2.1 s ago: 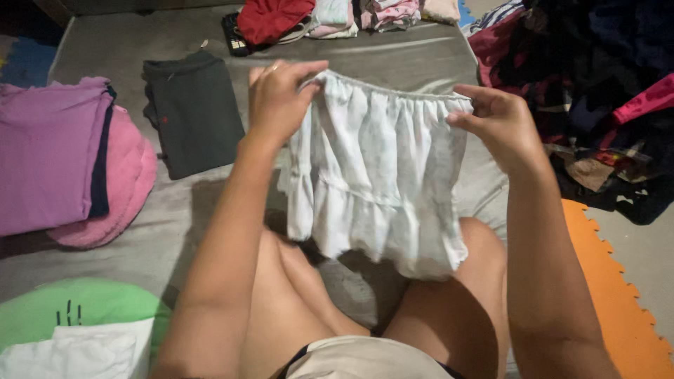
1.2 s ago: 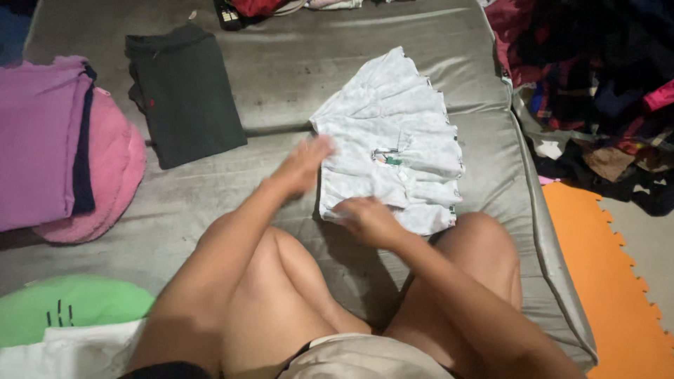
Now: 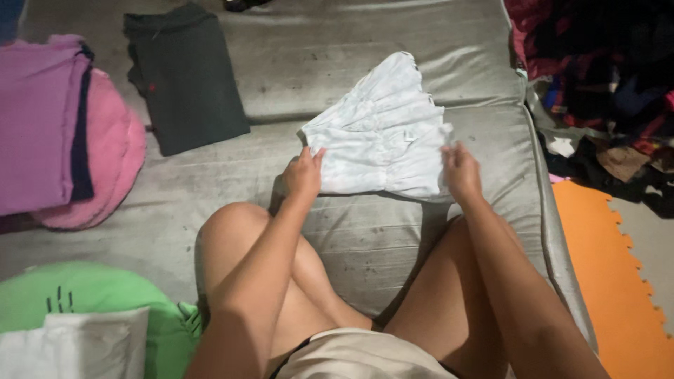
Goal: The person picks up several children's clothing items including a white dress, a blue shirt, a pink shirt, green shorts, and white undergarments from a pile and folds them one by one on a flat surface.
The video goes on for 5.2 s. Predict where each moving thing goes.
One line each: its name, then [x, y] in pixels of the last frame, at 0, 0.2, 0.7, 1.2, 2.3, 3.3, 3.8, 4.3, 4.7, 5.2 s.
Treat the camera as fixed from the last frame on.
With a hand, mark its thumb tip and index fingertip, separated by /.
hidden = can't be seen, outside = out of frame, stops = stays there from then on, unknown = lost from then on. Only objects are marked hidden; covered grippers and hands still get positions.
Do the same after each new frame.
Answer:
white child's dress: [384, 142] [387, 142] [384, 118] [379, 124] [375, 145] [381, 142] [363, 200] [376, 125] [370, 124] [380, 154]
left hand: [324, 153]/[310, 158] [322, 149]/[312, 151] [311, 113]/[303, 113] [348, 140]/[330, 116] [356, 130]/[352, 119] [356, 135]/[354, 127] [356, 177]/[390, 141] [312, 114]/[307, 94] [321, 164]/[333, 157] [303, 187]/[311, 176]
right hand: [448, 147]/[449, 148] [450, 142]/[456, 145] [440, 73]/[453, 68] [395, 126]/[406, 105] [381, 152]/[369, 141] [383, 161]/[381, 156] [396, 208]/[392, 162] [436, 96]/[434, 69] [367, 165]/[344, 134] [405, 228]/[390, 202]

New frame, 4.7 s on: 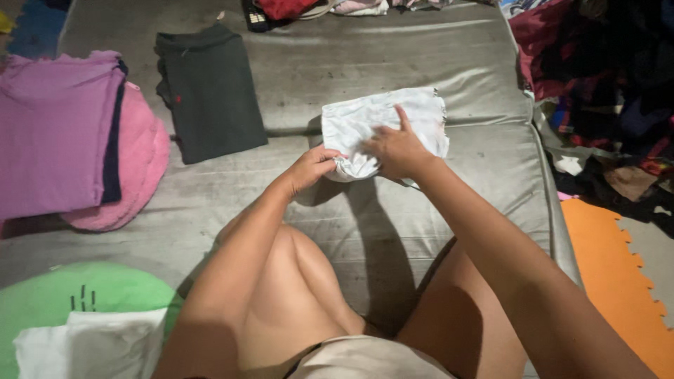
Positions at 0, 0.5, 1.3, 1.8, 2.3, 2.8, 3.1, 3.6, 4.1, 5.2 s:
white child's dress: [381, 128] [391, 158] [383, 156] [377, 157] [374, 155] [377, 158] [371, 177] [376, 181] [386, 186] [341, 180]
left hand: [334, 167]/[345, 160] [316, 188]/[324, 179] [315, 162]/[303, 158] [345, 172]/[347, 144] [340, 148]/[319, 123] [316, 146]/[317, 139] [298, 164]/[312, 160] [375, 189]/[364, 159] [403, 227]/[380, 175] [358, 165]/[342, 147]
right hand: [378, 168]/[356, 137] [415, 230]/[401, 204] [442, 168]/[437, 174] [411, 174]/[423, 165] [423, 143]/[442, 128] [432, 114]/[435, 103] [445, 202]/[436, 198] [394, 186]/[413, 166] [428, 174]/[425, 174] [349, 199]/[360, 161]

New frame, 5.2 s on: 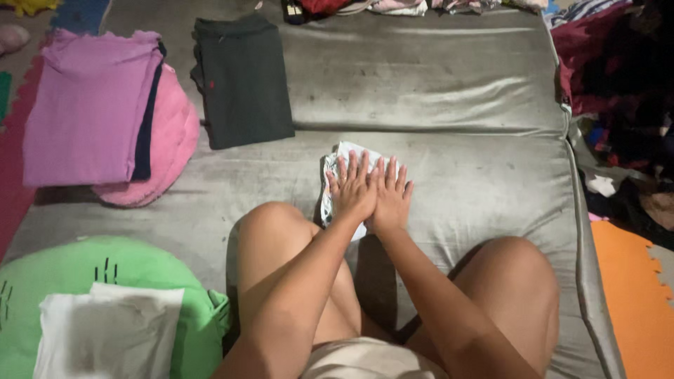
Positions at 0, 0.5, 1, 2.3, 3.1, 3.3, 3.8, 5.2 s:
white child's dress: [358, 184] [370, 202] [371, 198] [398, 124] [378, 158] [369, 162] [369, 158] [481, 78]
left hand: [377, 170]/[361, 151] [372, 172]/[360, 155] [314, 186]/[365, 171] [355, 135]/[399, 130] [319, 173]/[309, 155] [313, 163]/[299, 141] [284, 159]/[282, 149] [325, 62]/[317, 49]
right hand: [364, 204]/[379, 167] [381, 197]/[386, 194] [347, 240]/[359, 209] [411, 180]/[413, 142] [405, 177]/[385, 150] [400, 170]/[375, 146] [457, 197]/[457, 193] [650, 115]/[636, 103]

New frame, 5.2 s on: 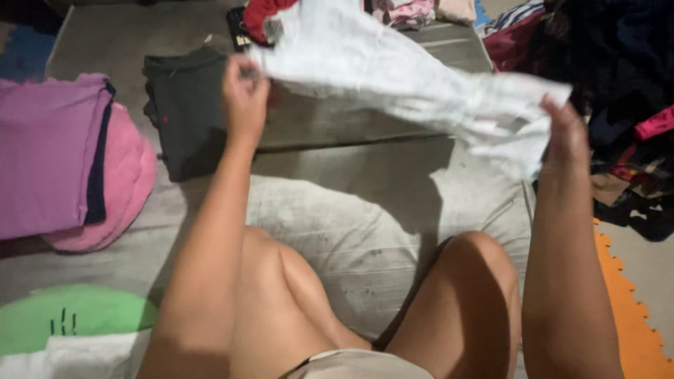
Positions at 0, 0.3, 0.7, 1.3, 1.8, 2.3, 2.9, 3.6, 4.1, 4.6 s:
white child's dress: [405, 79] [387, 145] [383, 147] [375, 147] [374, 148] [369, 148] [382, 148] [376, 153] [374, 151] [367, 154]
left hand: [266, 77]/[257, 66] [276, 171]/[270, 166] [267, 168]/[261, 162] [269, 176]/[271, 163] [279, 173]/[276, 172] [294, 197]/[293, 197] [267, 185]/[271, 175] [286, 183]/[285, 173] [287, 185]/[282, 172] [253, 196]/[264, 189]
right hand: [548, 98]/[538, 90] [473, 180]/[472, 178] [463, 195]/[485, 181] [353, 218]/[346, 208] [293, 187]/[296, 177] [300, 217]/[296, 211] [313, 171]/[317, 172] [316, 192]/[302, 172] [311, 166]/[312, 170] [430, 217]/[437, 199]

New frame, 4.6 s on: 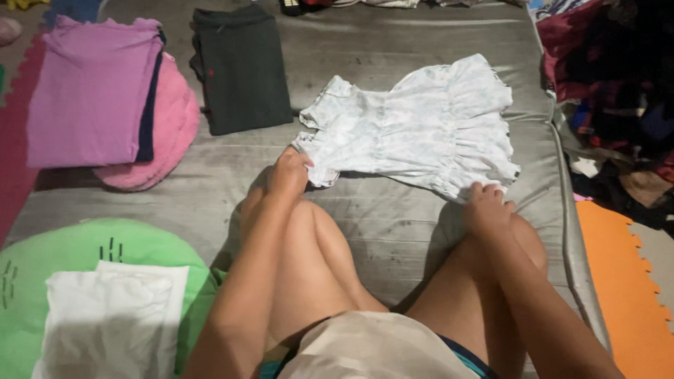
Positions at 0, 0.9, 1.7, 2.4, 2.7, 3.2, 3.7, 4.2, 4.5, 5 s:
white child's dress: [413, 132] [418, 142] [455, 152] [414, 158] [413, 152] [402, 139] [402, 133] [397, 132] [403, 147] [356, 120]
left hand: [296, 162]/[307, 157] [297, 175]/[300, 165] [266, 81]/[279, 86] [303, 99]/[305, 106] [306, 111]/[298, 95] [313, 140]/[316, 132] [316, 122]/[302, 122] [380, 133]/[374, 99] [428, 161]/[418, 135] [309, 87]/[343, 101]
right hand: [468, 203]/[477, 186] [505, 209]/[498, 194] [658, 143]/[664, 145] [511, 95]/[509, 99] [502, 133]/[524, 121] [465, 192]/[466, 179] [491, 140]/[488, 147] [480, 136]/[514, 138] [499, 146]/[492, 144] [359, 115]/[367, 100]

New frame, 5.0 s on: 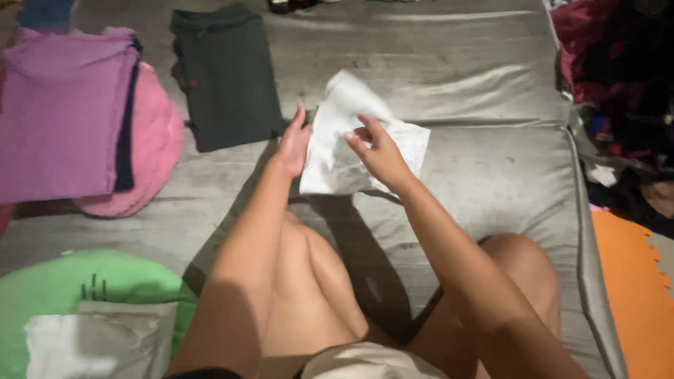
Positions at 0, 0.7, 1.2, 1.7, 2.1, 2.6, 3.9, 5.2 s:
white child's dress: [353, 142] [356, 146] [321, 176] [220, 200] [236, 204] [218, 209] hidden [229, 220]
navy blue garment: hidden hidden hidden hidden hidden hidden outside [390, 150]
left hand: [300, 107]/[337, 119] [322, 140]/[355, 149] [272, 138]/[320, 120] [150, 186]/[195, 171] [206, 211]/[176, 189] [265, 181]/[245, 159] [603, 125]/[597, 108] [436, 229]/[429, 189]
right hand: [355, 139]/[363, 121] [370, 151]/[373, 140] [388, 173]/[398, 149] [255, 165]/[244, 160] [275, 175]/[271, 177] [312, 167]/[324, 147] outside [434, 203]/[434, 202]

